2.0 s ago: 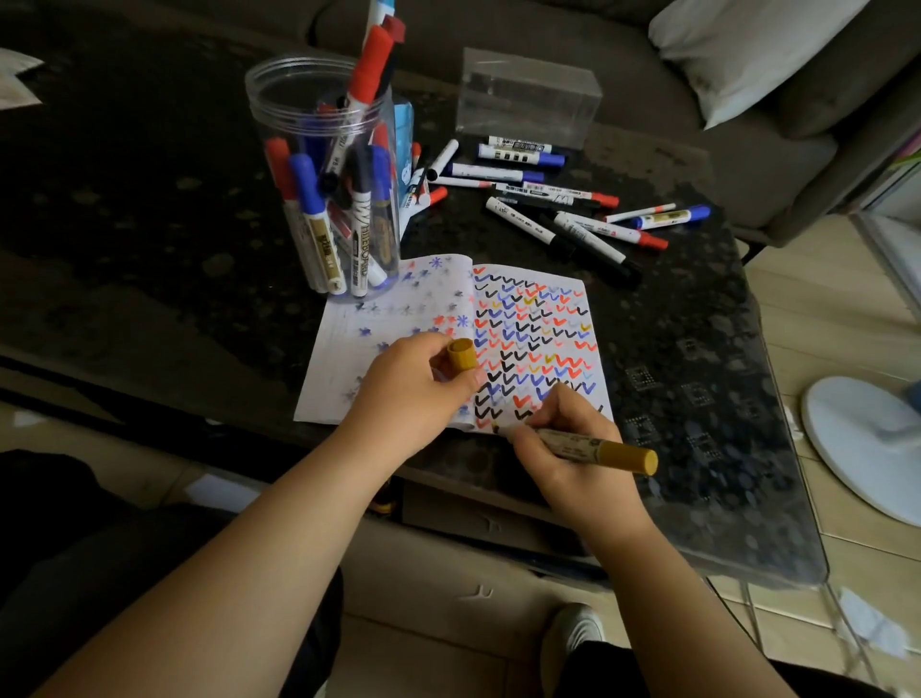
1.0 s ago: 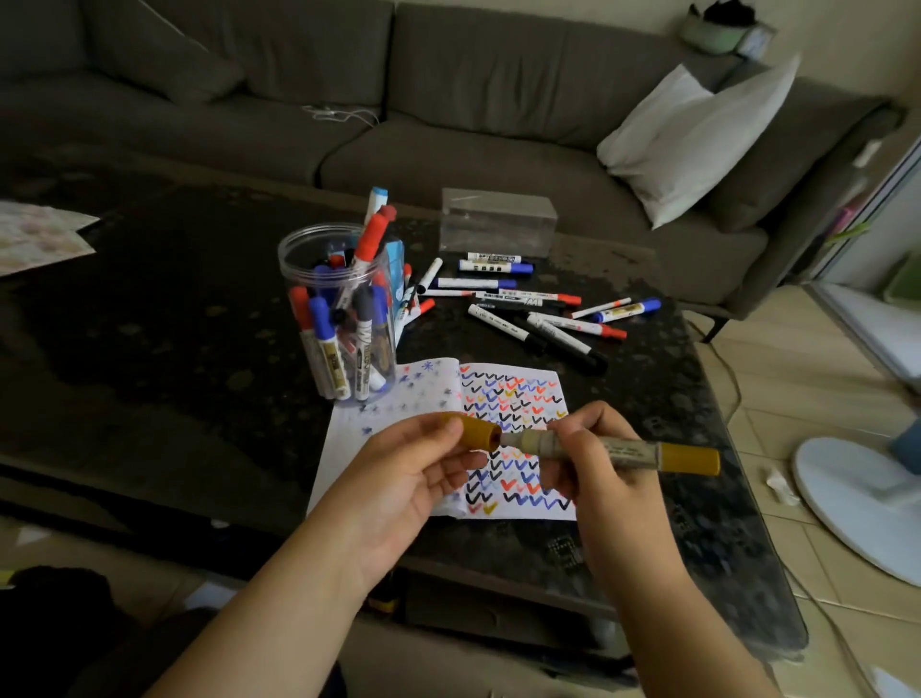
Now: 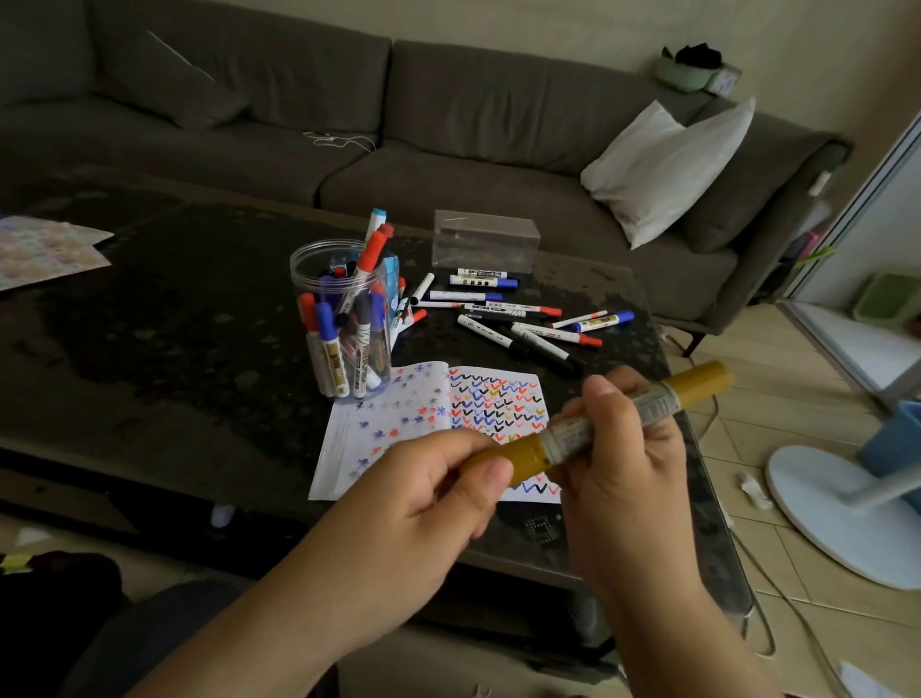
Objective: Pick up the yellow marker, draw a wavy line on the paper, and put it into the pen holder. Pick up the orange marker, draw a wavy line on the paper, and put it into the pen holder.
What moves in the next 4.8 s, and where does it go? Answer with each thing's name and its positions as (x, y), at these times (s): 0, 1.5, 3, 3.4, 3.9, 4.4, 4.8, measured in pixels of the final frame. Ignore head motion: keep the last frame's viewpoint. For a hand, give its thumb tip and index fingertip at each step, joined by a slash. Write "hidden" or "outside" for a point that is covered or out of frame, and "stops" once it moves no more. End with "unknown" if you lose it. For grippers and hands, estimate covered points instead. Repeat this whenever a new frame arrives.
yellow marker: (604, 420) (339, 209) (353, 329) stops
yellow marker cap: (509, 462) (355, 166) (354, 297) stops
black whiteboard marker: (491, 334) (491, 334) (491, 334) (491, 334) (487, 329) (524, 339) (536, 489)
black whiteboard marker cap: (518, 348) (518, 348) (518, 348) (518, 348) (527, 334) (537, 315) (516, 412)
left hand: (508, 466)/(495, 512) (298, 316)/(296, 315) (323, 307)/(322, 276) (436, 367)/(438, 346) (462, 353)/(463, 338) (458, 362)/(465, 348) (517, 413)/(543, 426)
right hand: (588, 391)/(596, 434) (333, 189)/(349, 129) (375, 292)/(359, 256) (513, 376)/(516, 349) (501, 343)/(506, 331) (521, 326)/(524, 328) (524, 429)/(494, 445)

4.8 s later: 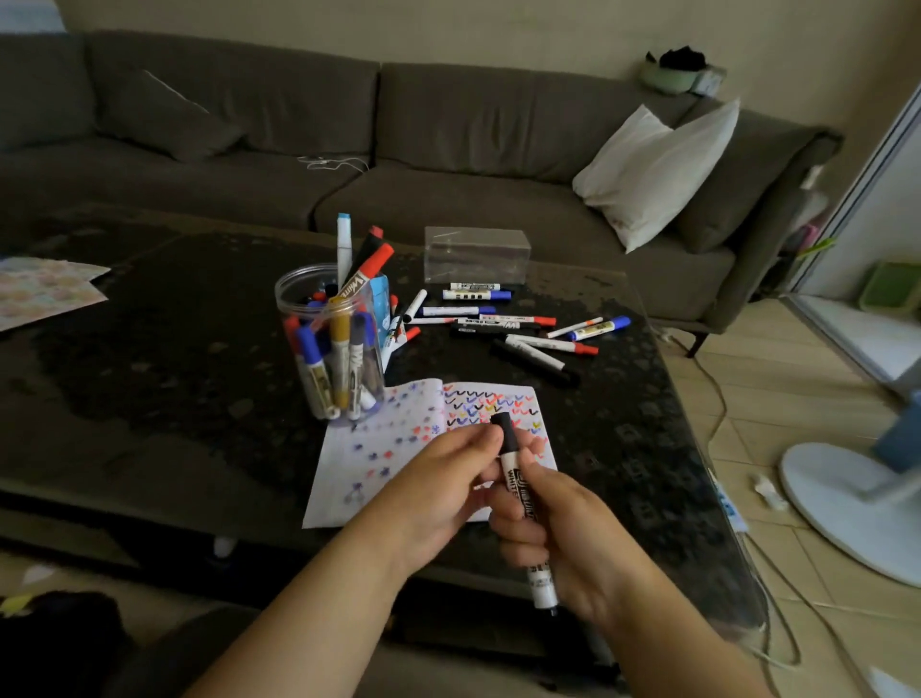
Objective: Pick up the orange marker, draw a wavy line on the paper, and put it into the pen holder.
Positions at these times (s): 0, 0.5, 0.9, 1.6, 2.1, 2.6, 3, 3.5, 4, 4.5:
black whiteboard marker: (524, 511) (521, 524) (535, 560) (543, 503) (545, 504) (553, 500) (575, 477) (617, 497) (633, 517) (540, 463)
black whiteboard marker cap: (504, 430) (442, 435) (442, 463) (447, 471) (449, 475) (447, 474) (457, 463) (510, 497) (520, 534) (465, 472)
left hand: (504, 432)/(531, 443) (460, 433)/(480, 445) (458, 463)/(462, 461) (456, 469)/(449, 455) (455, 470)/(451, 456) (452, 470)/(451, 457) (457, 464)/(468, 455) (512, 513)/(535, 495) (527, 526)/(545, 540) (481, 468)/(487, 487)
right hand: (512, 448)/(480, 467) (511, 522)/(511, 558) (524, 511)/(504, 492) (486, 489)/(490, 502) (487, 494)/(498, 513) (501, 487)/(517, 515) (535, 450)/(522, 469) (553, 462)/(571, 499) (606, 461)/(618, 528) (544, 431)/(529, 468)

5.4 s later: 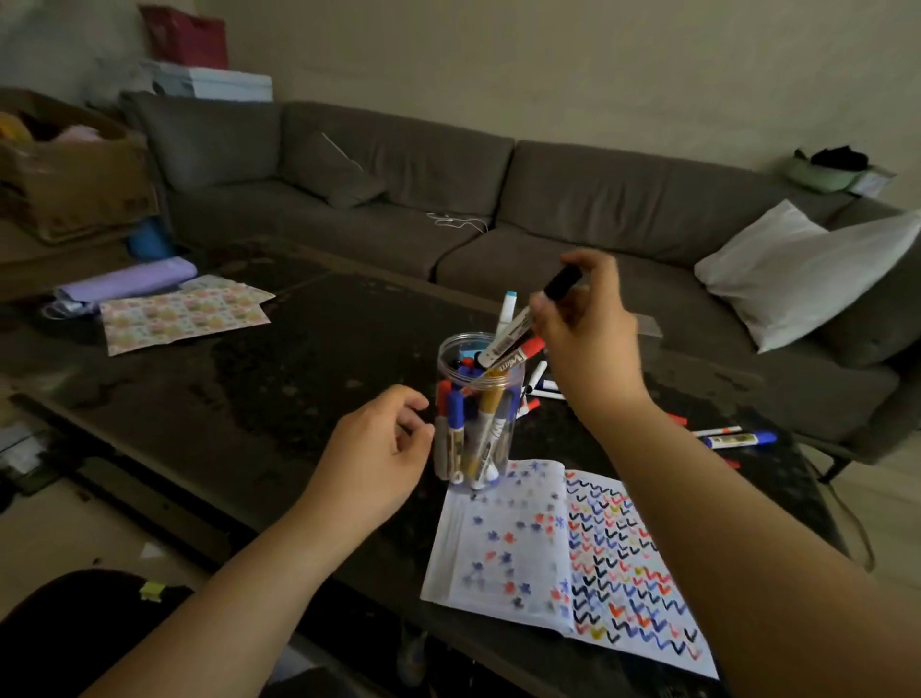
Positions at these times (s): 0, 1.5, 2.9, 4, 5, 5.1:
yellow marker: (484, 429) (484, 429) (449, 430) hidden hidden hidden
black whiteboard marker: (524, 321) (502, 322) (543, 385) (579, 383) (571, 420) (568, 422)
black whiteboard marker cap: (563, 282) (519, 278) hidden hidden hidden hidden
clear plastic jar of markers: (478, 413) (480, 413) (463, 411) (438, 410) (402, 388) (396, 387)
bunch of red-capped markers: (511, 360) (511, 360) (501, 336) (553, 326) (548, 364) (546, 365)
white marker with light blue ends: (505, 317) hidden (515, 303) (565, 334) (562, 376) (561, 377)
left hand: (430, 420)/(434, 393) (472, 369)/(465, 366) (487, 383)/(432, 327) (429, 335)/(397, 321) (438, 367)/(388, 294) (429, 360)/(378, 292)
right hand: (539, 292)/(560, 254) (506, 294)/(506, 249) (490, 312)/(505, 304) (567, 285)/(581, 284) (564, 330)/(576, 328) (562, 331)/(575, 331)

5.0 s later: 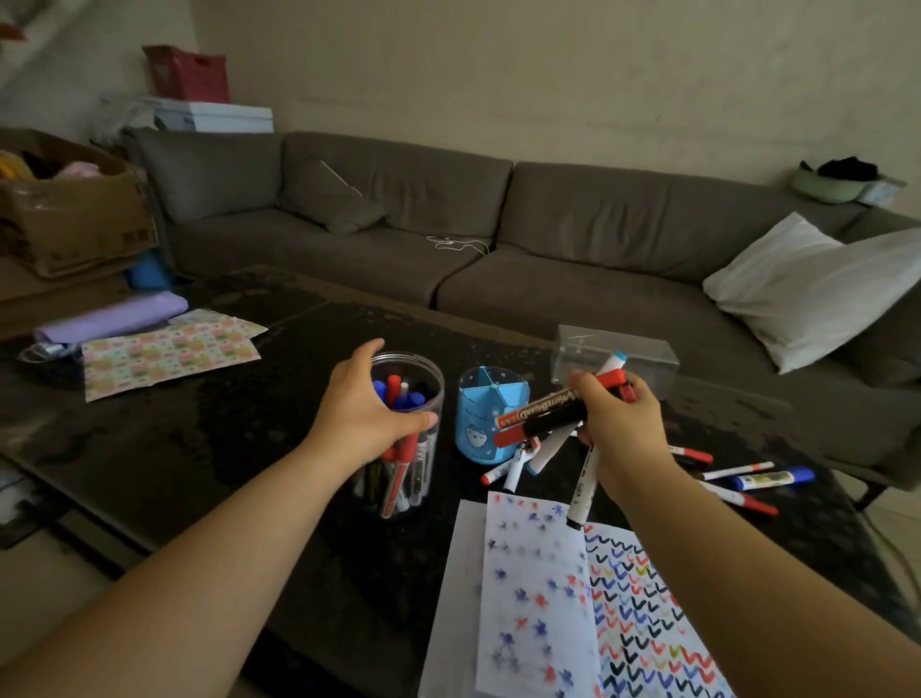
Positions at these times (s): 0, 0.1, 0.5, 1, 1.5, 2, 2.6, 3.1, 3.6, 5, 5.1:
black whiteboard marker: (589, 475) (585, 477) (586, 496) (587, 544) (589, 551) (601, 560) (580, 473) (577, 481) (563, 511) (523, 419) (511, 428)
black whiteboard marker cap: hidden hidden hidden hidden hidden hidden hidden hidden hidden (558, 375) (536, 385)
blue pen holder: (492, 414) (492, 414) (492, 414) (506, 413) (496, 417) (501, 497) (489, 491) (488, 489) (492, 493) (486, 487) (484, 487)
bunch of red-capped markers: (558, 407) (557, 408) (563, 430) (569, 478) (571, 482) (603, 493) (551, 406) (535, 422) (507, 433) (460, 462) (460, 462)
white marker with light blue ends: (574, 417) (572, 416) (578, 435) (585, 484) (589, 487) (626, 508) (570, 413) (551, 416) (501, 428) (495, 445) (495, 445)
left hand: (434, 415)/(378, 333) (425, 408)/(367, 332) (469, 451)/(478, 414) (486, 429)/(485, 380) (483, 402)/(482, 396) (484, 472)/(486, 473) (465, 471)/(469, 441) (481, 444)/(480, 397) (491, 460)/(489, 436) (452, 463)/(446, 437) (453, 462)/(448, 435)
right hand: (576, 370)/(590, 368) (574, 372)/(588, 370) (577, 391)/(594, 391) (575, 446)/(589, 447) (581, 452)/(593, 453) (623, 464)/(641, 472) (560, 366)/(577, 357) (540, 385)/(551, 373) (473, 435)/(490, 424) (536, 368)/(533, 371) (511, 379)/(512, 381)

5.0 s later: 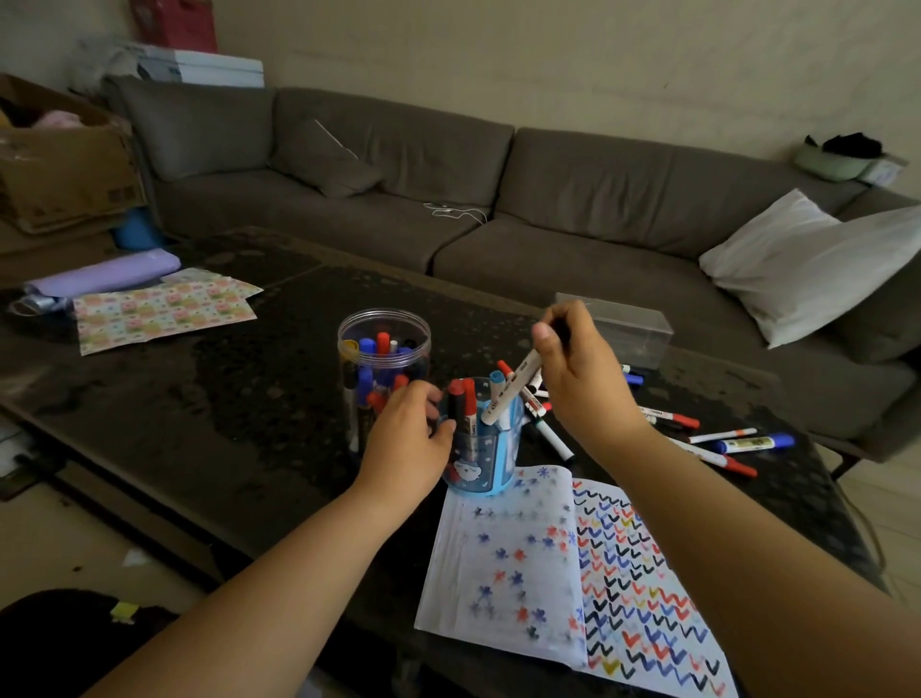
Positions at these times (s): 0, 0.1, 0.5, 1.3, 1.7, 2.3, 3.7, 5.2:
black whiteboard marker: (521, 374) (509, 383) (468, 432) stops
black whiteboard marker cap: (557, 331) (535, 341) (466, 404) stops
white marker with light blue ends: (499, 403) (499, 403) (499, 403) (561, 375) (425, 437) (724, 635) (132, 646) hidden
left hand: (450, 416)/(445, 391) (451, 416)/(447, 390) (453, 418)/(449, 396) (460, 429)/(461, 426) (350, 466)/(363, 450) (621, 551)/(633, 556) outside (578, 482)/(582, 470)
right hand: (536, 323)/(533, 326) (511, 334)/(512, 336) (514, 357)/(502, 327) (594, 331)/(608, 305) (490, 383)/(490, 364) (685, 554)/(647, 565) (182, 601)/(186, 602) (621, 497)/(615, 481)

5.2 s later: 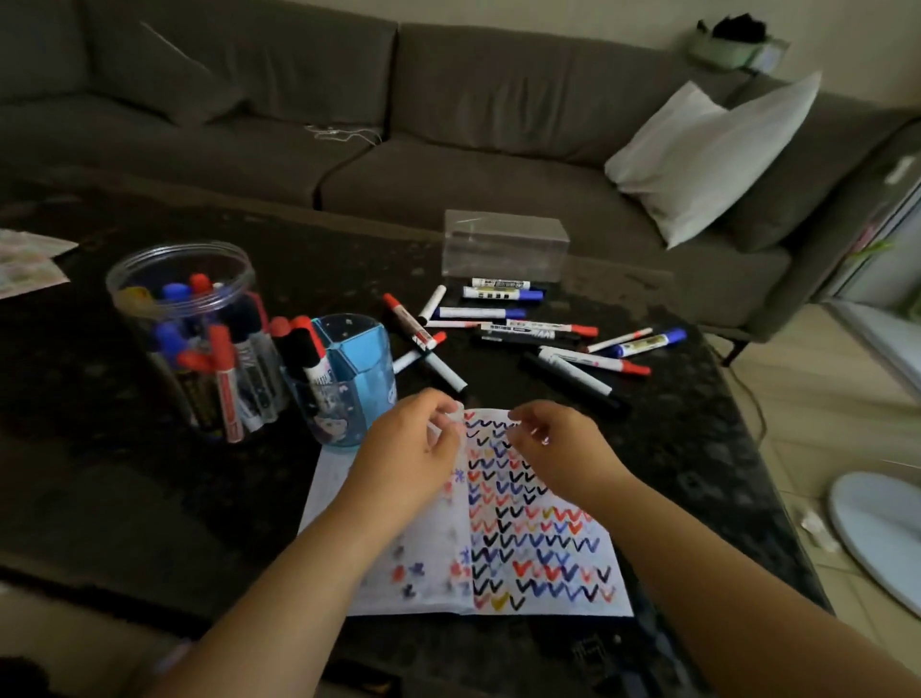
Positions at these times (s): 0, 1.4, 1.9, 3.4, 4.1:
white marker with black cap: (443, 370) (570, 567) (581, 625) (662, 629) (648, 625)
black marker cap: (423, 351) (553, 480) (560, 511) (501, 559) (499, 560)
left hand: (455, 416)/(461, 401) (561, 482)/(583, 493) (564, 495)/(594, 524) (515, 571)/(521, 544) (516, 566)/(521, 539)
right hand: (510, 421)/(505, 406) (571, 522)/(529, 548) (575, 524)/(541, 562) (546, 597)/(559, 613) (547, 599)/(572, 626)

